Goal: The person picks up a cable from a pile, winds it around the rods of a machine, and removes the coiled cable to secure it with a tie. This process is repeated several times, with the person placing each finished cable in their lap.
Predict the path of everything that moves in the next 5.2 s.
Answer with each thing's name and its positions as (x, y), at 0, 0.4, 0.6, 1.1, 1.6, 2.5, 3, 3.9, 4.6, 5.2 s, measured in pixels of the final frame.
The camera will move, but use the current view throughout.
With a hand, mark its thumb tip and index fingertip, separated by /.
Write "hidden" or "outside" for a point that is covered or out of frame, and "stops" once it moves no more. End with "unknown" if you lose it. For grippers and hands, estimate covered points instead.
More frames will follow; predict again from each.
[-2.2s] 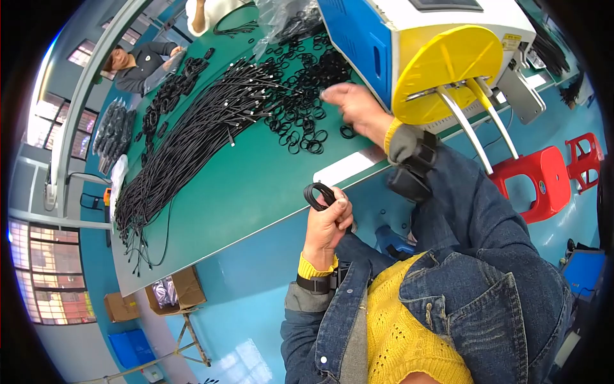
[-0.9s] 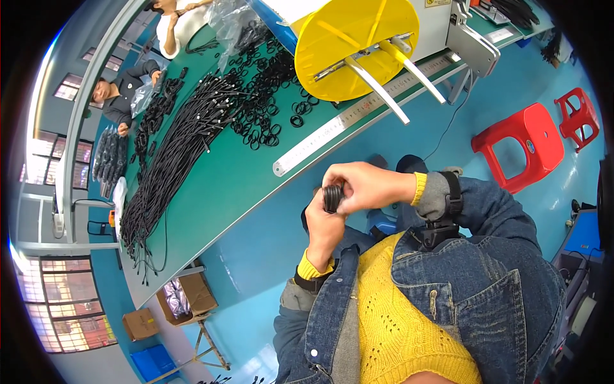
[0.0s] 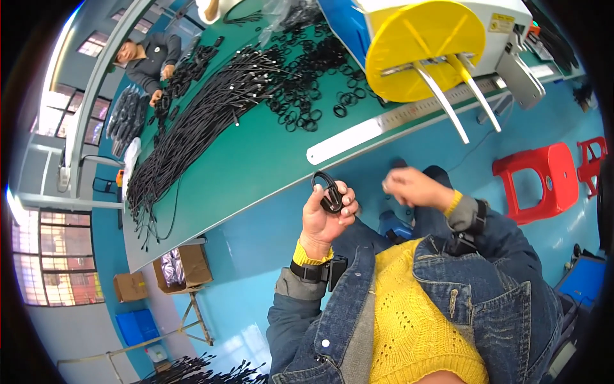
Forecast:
black cable: (328, 193) (254, 135) hidden hidden hidden hidden hidden hidden hidden hidden
black cable: hidden hidden hidden hidden (177, 146) (361, 184) (333, 180) (443, 104) (471, 112) (456, 108)
left hand: (324, 183)/(342, 188) (250, 129)/(261, 141) (163, 99)/(175, 100) (227, 127)/(222, 122) (191, 144)/(192, 141) (436, 116)/(435, 104) (410, 86)/(407, 76) (420, 126)/(423, 105) (465, 123)/(477, 96) (453, 118)/(430, 70)
right hand: (386, 184)/(390, 194) (414, 204)/(419, 210) (414, 197)/(416, 203) (414, 193)/(416, 198) (422, 196)/(424, 201) (492, 115)/(497, 106) (464, 101)/(465, 98) (462, 185)/(460, 184) (461, 127)/(468, 107) (456, 122)/(462, 66)

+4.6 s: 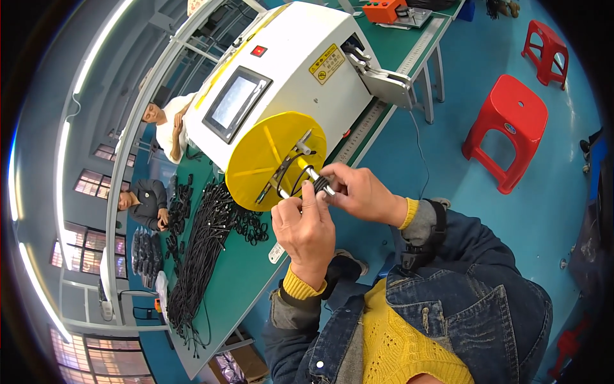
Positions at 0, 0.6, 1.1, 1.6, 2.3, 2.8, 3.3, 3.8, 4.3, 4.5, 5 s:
black cable: (320, 185) (314, 188) (318, 185) (360, 238) (347, 267) (336, 290) (295, 296) (272, 276) (248, 235) (247, 234) (242, 245)
left hand: (316, 200)/(304, 181) (312, 199)/(278, 180) (323, 197)/(309, 199) (362, 245)/(351, 242) (363, 278)/(364, 280) (349, 289)/(355, 288) (308, 297)/(313, 298) (280, 271)/(285, 274) (254, 227)/(257, 228) (257, 225)/(258, 226) (250, 236)/(251, 237)
right hand: (326, 198)/(326, 177) (321, 197)/(308, 147) (318, 193)/(318, 170) (360, 237)/(361, 224) (349, 269)/(348, 265) (338, 282)/(338, 278) (294, 288)/(286, 287) (265, 204)/(269, 202) (261, 220)/(263, 217) (266, 211)/(267, 209) (257, 217)/(257, 216)

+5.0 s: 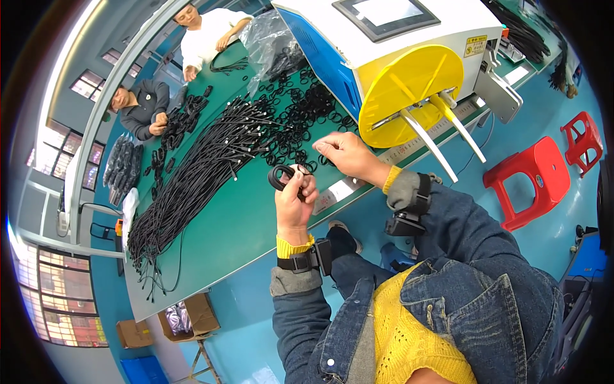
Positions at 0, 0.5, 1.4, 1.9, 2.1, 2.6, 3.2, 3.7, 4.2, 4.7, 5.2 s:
black cable: (283, 179) (328, 218) (356, 242) (347, 238) (357, 244) hidden hidden hidden hidden hidden hidden
black cable: hidden hidden hidden hidden hidden hidden hidden (192, 196) (172, 174) (121, 205) (195, 196)
black elastic band: (322, 157) (356, 219) hidden hidden hidden hidden hidden hidden hidden hidden hidden
left hand: (299, 170)/(300, 172) (344, 220)/(343, 218) (373, 250)/(367, 248) (369, 242)/(364, 233) (361, 247)/(361, 249) (191, 173)/(185, 165) (216, 190)/(199, 185) (196, 199)/(190, 196) (162, 178)/(162, 181) (115, 205)/(116, 203) (184, 202)/(184, 199)
right hand: (317, 149)/(314, 149) (365, 216)/(350, 216) (362, 251)/(340, 235) (340, 249)/(346, 227) (351, 253)/(358, 237) (381, 251)/(383, 246) (392, 234)/(394, 232) (377, 236)/(380, 234) (376, 234)/(379, 233) (281, 243)/(270, 239) (321, 133)/(310, 123)

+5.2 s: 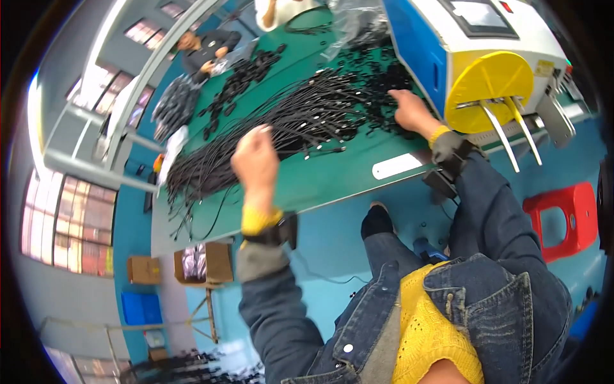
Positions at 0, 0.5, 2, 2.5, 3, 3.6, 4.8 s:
black cable: (266, 130) (325, 202) (406, 179) (476, 125) (499, 134) (508, 138) (514, 161)
left hand: (254, 132)/(253, 130) (312, 214)/(315, 208) (469, 120)/(466, 111) (478, 132)/(478, 118) (484, 159)/(489, 136) (505, 145)/(501, 109) (516, 175)/(508, 160)
right hand: (395, 107)/(386, 95) (409, 127)/(402, 102) (506, 170)/(505, 168) (499, 204)/(497, 203) (498, 205)/(496, 205) (503, 154)/(510, 132) (506, 159)/(518, 147)

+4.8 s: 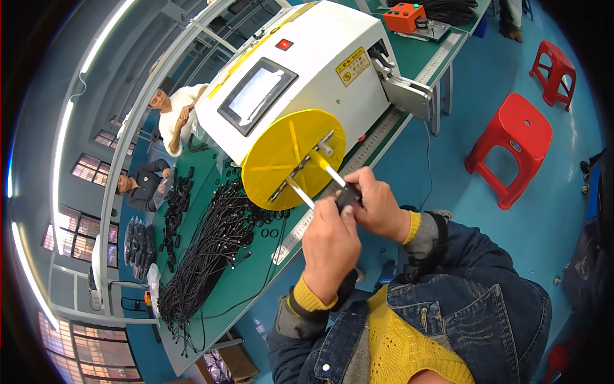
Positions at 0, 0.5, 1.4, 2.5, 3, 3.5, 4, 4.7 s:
black cable: (347, 198) (361, 255) (365, 258) (332, 273) (283, 285) (317, 272) (337, 275) (339, 278)
black elastic band: (274, 233) (274, 233) (274, 233) (274, 233) (274, 252) (338, 279) hidden hidden
left hand: (351, 212)/(336, 205) (363, 245)/(370, 245) (380, 268)/(381, 267) (348, 277)/(347, 280) (295, 278)/(297, 277) (331, 271)/(333, 271) (351, 280)/(352, 276) (355, 283)/(353, 285)
right hand: (344, 199)/(349, 179) (363, 243)/(367, 232) (365, 259)/(361, 250) (334, 268)/(329, 262) (276, 254)/(286, 253) (349, 282)/(347, 288) (344, 285)/(326, 271) (329, 290)/(338, 273)

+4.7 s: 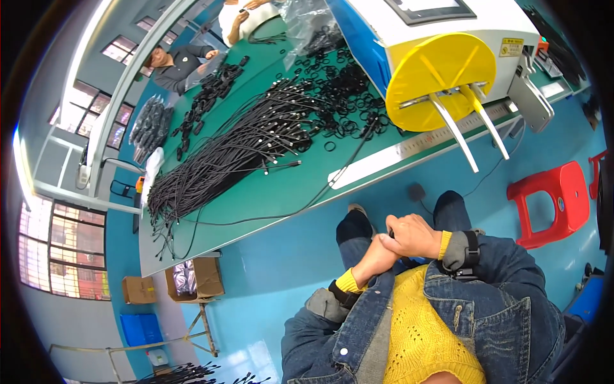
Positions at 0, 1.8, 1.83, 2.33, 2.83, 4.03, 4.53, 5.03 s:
black cable: (283, 216) (442, 116) (441, 113) (358, 181) (401, 130) (457, 134) (446, 137) (455, 136)
left hand: (405, 247)/(401, 248) (452, 121)/(449, 119) (449, 116)/(446, 115) (427, 112)/(423, 107) (421, 130)/(418, 117) (467, 150)/(466, 113) (458, 152)/(440, 102) (466, 150)/(456, 123)
right hand: (380, 244)/(393, 229) (484, 127)/(490, 117) (479, 122)/(484, 113) (477, 136)/(477, 134) (473, 197)/(471, 197) (468, 154)/(474, 141) (462, 150)/(471, 87) (463, 150)/(480, 112)

